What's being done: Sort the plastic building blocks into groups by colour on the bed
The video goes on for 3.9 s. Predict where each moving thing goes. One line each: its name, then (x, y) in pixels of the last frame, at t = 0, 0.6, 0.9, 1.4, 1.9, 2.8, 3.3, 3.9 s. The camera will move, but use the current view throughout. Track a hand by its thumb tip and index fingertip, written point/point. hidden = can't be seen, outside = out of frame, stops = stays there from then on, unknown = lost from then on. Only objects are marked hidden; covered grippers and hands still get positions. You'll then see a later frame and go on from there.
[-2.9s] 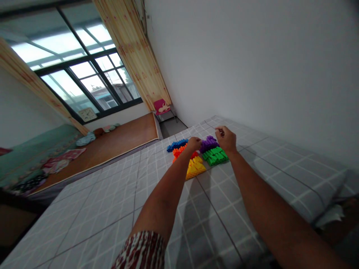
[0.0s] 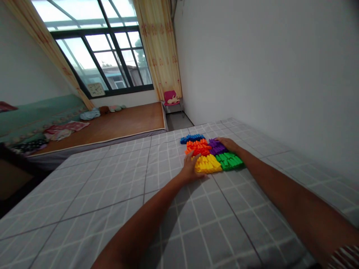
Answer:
pile of colourful plastic building blocks: (210, 155) (192, 173) (178, 184) (170, 175) (170, 173) (165, 176) (158, 177) (152, 175)
left hand: (206, 177)/(201, 156) (170, 183)/(172, 169) (140, 187)/(143, 176) (177, 223)/(187, 202) (189, 226)/(190, 218) (140, 194)/(146, 188) (208, 212)/(213, 208) (155, 191)/(160, 190)
right hand: (218, 139)/(213, 142) (170, 158)/(168, 159) (143, 167)/(141, 167) unknown

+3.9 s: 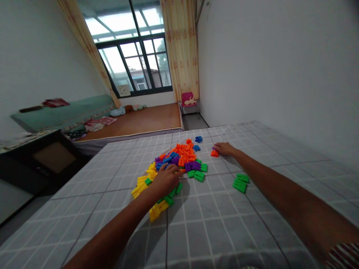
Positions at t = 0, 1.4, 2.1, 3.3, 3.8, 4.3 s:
pile of colourful plastic building blocks: (173, 166) (166, 170) (155, 174) (142, 172) (139, 171) (133, 174)
left hand: (179, 179)/(183, 179) (178, 195)/(183, 190) (150, 187)/(151, 184) (171, 209)/(178, 202) (139, 187)/(145, 182) (150, 213)/(156, 196)
right hand: (211, 148)/(212, 148) (225, 181)/(211, 158) (164, 176)/(154, 157) (212, 159)/(209, 155) (161, 150)/(158, 149) unknown

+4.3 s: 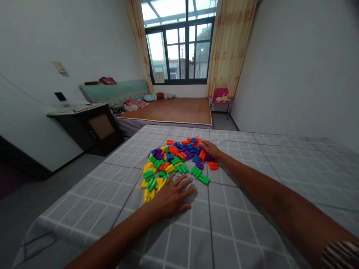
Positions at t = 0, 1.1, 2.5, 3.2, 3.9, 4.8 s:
pile of colourful plastic building blocks: (174, 161) (166, 162) (166, 162) (166, 162) (166, 162) (163, 166)
left hand: (191, 208)/(197, 191) (216, 211)/(223, 200) (218, 149)/(215, 143) (216, 142)/(212, 136) (233, 200)/(235, 183) (147, 159)/(150, 155)

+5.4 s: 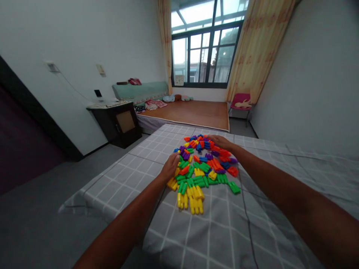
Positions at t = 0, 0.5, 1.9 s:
pile of colourful plastic building blocks: (201, 167) (199, 168) (220, 181)
left hand: (179, 156)/(182, 152) (186, 154)/(185, 149) (186, 214)/(191, 176)

